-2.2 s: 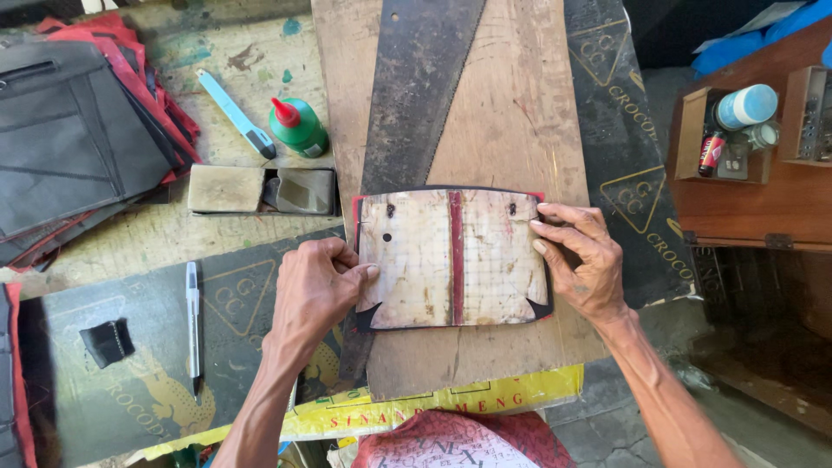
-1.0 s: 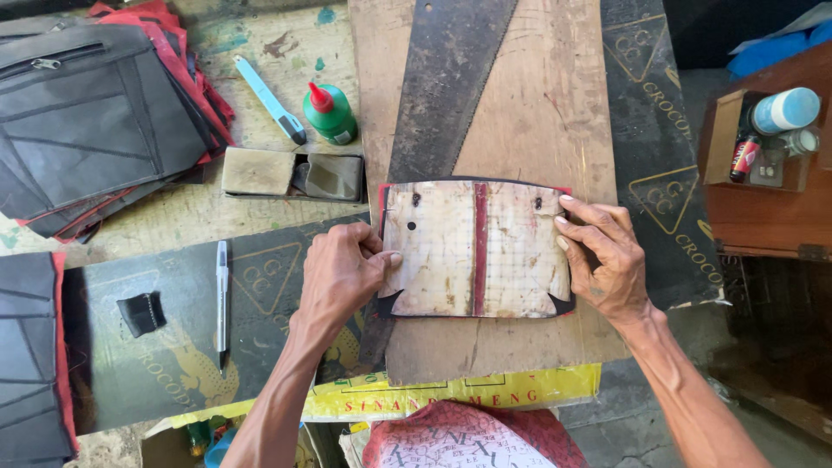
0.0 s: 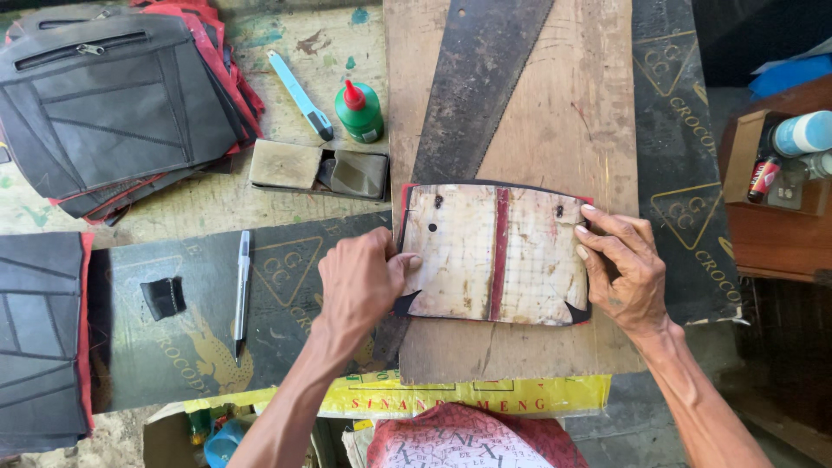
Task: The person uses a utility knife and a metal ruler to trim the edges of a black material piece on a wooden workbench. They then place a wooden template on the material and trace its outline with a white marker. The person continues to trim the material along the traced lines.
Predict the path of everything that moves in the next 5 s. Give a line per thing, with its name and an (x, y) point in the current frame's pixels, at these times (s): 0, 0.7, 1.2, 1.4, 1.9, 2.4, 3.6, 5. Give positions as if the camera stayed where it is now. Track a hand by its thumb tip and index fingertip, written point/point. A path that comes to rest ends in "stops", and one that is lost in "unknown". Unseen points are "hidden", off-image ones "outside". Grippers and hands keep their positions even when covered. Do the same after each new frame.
left hand: (413, 258)/(387, 264) (443, 274)/(459, 237) (438, 269)/(475, 231) (437, 268)/(474, 231) (459, 296)/(475, 229) (460, 298)/(472, 229) (452, 297)/(474, 233) (246, 299)/(217, 293)
right hand: (580, 246)/(580, 230) (577, 249)/(576, 233) (577, 253)/(567, 229) (562, 268)/(564, 228) (539, 281)/(540, 224) (479, 290)/(506, 215) (477, 283)/(509, 207) (456, 294)/(479, 202)

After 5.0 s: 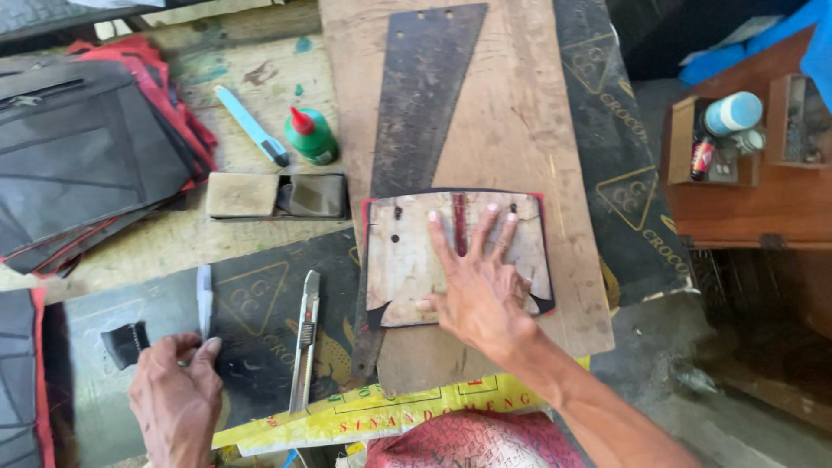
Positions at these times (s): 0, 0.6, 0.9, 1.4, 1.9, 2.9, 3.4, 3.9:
white marker pen: (204, 319) (513, 252) (589, 268) (588, 279) (591, 275) (596, 297) (603, 285) (594, 279)
left hand: (215, 341)/(185, 340) (525, 270)/(532, 258) (537, 292)/(539, 278) (535, 280)/(523, 243) (566, 274)/(560, 239) (567, 283)/(559, 275) (559, 280)/(550, 283) (550, 286)/(540, 255)
right hand: (423, 304)/(432, 213) (406, 283)/(426, 220) (417, 289)/(437, 220) (434, 285)/(443, 220) (428, 294)/(436, 229) stops

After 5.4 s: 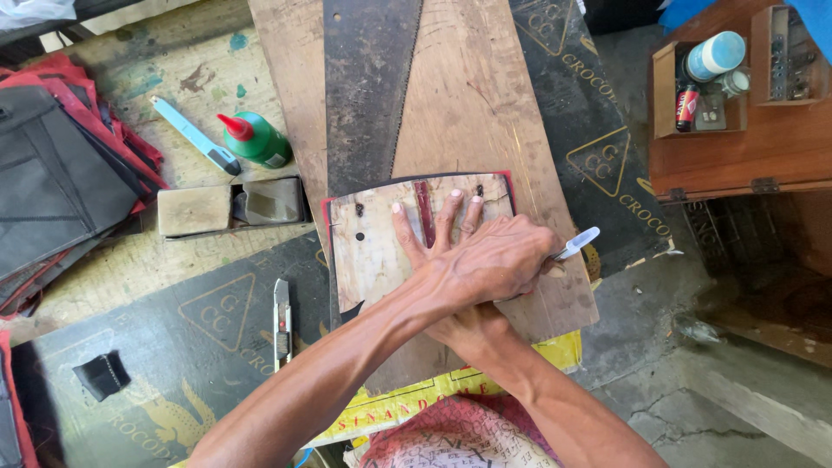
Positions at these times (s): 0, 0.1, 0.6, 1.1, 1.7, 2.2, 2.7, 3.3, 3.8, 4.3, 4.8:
white marker pen: (571, 247) (573, 249) (566, 217) (560, 208) (556, 173) (529, 132) (540, 131) (536, 130) (474, 129) (473, 129) (489, 136)
left hand: (511, 261)/(498, 223) (509, 261)/(497, 228) (526, 243)/(531, 242) (519, 231)/(520, 235) (524, 197)/(527, 197) (523, 167)/(509, 166) (524, 160)/(516, 157) (516, 157)/(514, 152) (471, 160)/(475, 149) (471, 164)/(480, 149) (470, 165)/(472, 151)
right hand: (396, 288)/(405, 213) (394, 289)/(408, 213) (386, 285)/(402, 206) (391, 277)/(405, 206) (409, 284)/(406, 213) (402, 294)/(423, 226) (402, 292)/(418, 220) (398, 297)/(422, 230) (399, 308)/(404, 211) (399, 305)/(425, 214) (404, 305)/(424, 211)

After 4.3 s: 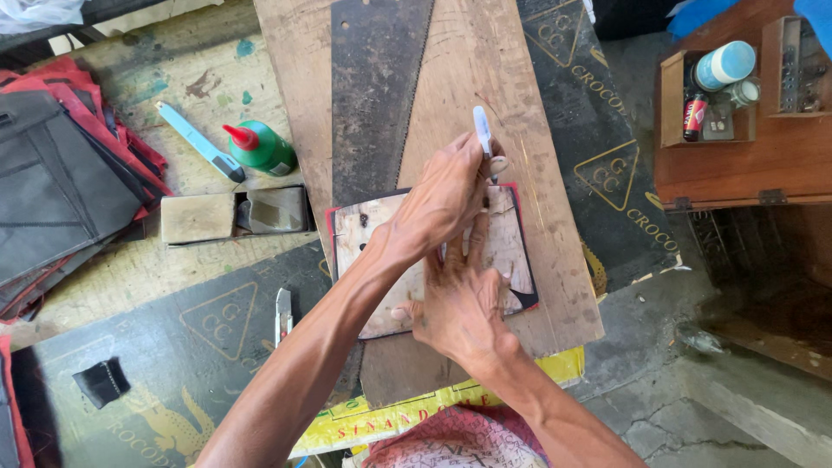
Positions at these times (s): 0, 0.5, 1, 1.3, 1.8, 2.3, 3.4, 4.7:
white marker pen: (484, 137) (499, 144) (518, 147) (508, 147) (493, 160) (457, 167) (304, 198) (395, 171)
left hand: (481, 172)/(491, 157) (480, 173)/(482, 159) (486, 178)/(492, 161) (478, 183)/(483, 161) (473, 185)/(472, 178) (463, 199)/(453, 182) (333, 214)/(333, 197) (392, 192)/(387, 182)
right hand: (407, 311)/(433, 221) (412, 312)/(432, 218) (407, 308)/(437, 219) (408, 310)/(433, 221) (409, 312)/(422, 216) (411, 315)/(419, 213) (415, 311)/(400, 217) (413, 314)/(402, 215)

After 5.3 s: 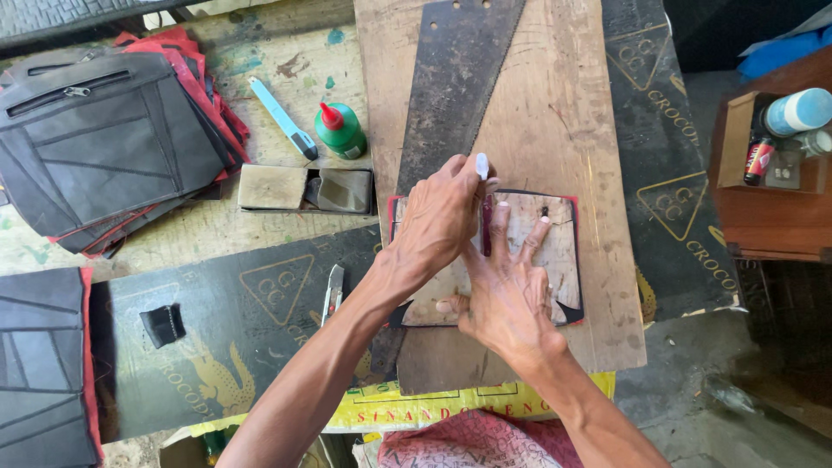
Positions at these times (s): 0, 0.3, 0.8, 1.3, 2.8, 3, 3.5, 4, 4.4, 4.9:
white marker pen: (482, 168) (482, 169) (491, 171) (520, 165) (355, 234) (356, 243) (349, 229) (377, 217) (382, 216) (371, 223)
left hand: (483, 190)/(485, 175) (479, 196)/(486, 181) (494, 195)/(499, 182) (505, 196)/(507, 178) (383, 226)/(386, 220) (388, 229)/(386, 223) (382, 216)/(381, 209) (394, 209)/(391, 198) (394, 214)/(396, 198) (393, 218)/(388, 210)
right hand: (448, 308)/(456, 210) (448, 310)/(458, 210) (447, 313)/(461, 218) (449, 310)/(462, 220) (449, 305)/(447, 207) (454, 302)/(454, 210) (439, 296)/(417, 197) (439, 296)/(419, 199) (436, 295)/(419, 196) (449, 293)/(421, 200)

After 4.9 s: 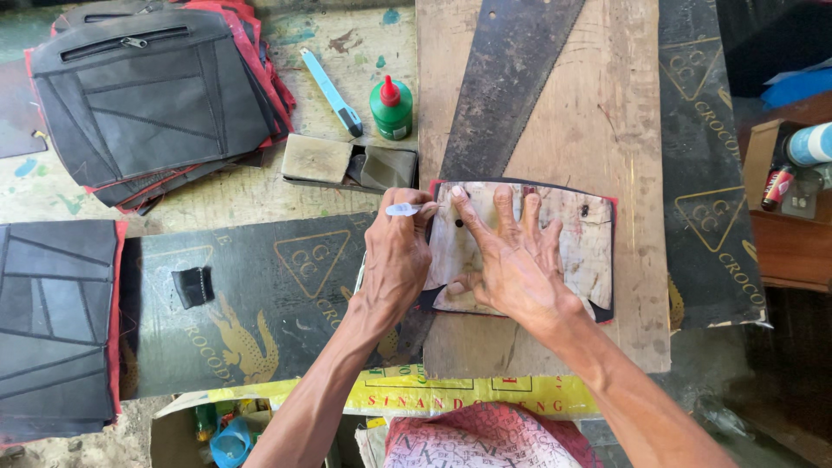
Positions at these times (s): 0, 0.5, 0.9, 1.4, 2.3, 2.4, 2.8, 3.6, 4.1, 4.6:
white marker pen: (407, 209) (413, 229) (408, 239) (414, 225) (399, 230) (402, 241) (409, 259) (461, 278) (420, 275) (448, 283)
left hand: (429, 207)/(426, 198) (430, 236)/(426, 225) (429, 248)/(422, 238) (427, 247)/(422, 238) (409, 262)/(402, 261) (425, 265)/(421, 260) (423, 281)/(423, 275) (431, 299)/(446, 279) (403, 301)/(420, 279) (429, 299)/(445, 280)
right hand: (471, 288)/(457, 192) (467, 287)/(457, 193) (467, 283)/(457, 192) (465, 283)/(456, 192) (462, 283)/(456, 191) (460, 285)/(456, 191) (452, 295)/(456, 191) (470, 283)/(455, 194) (452, 296)/(457, 193) (459, 285)/(454, 192)

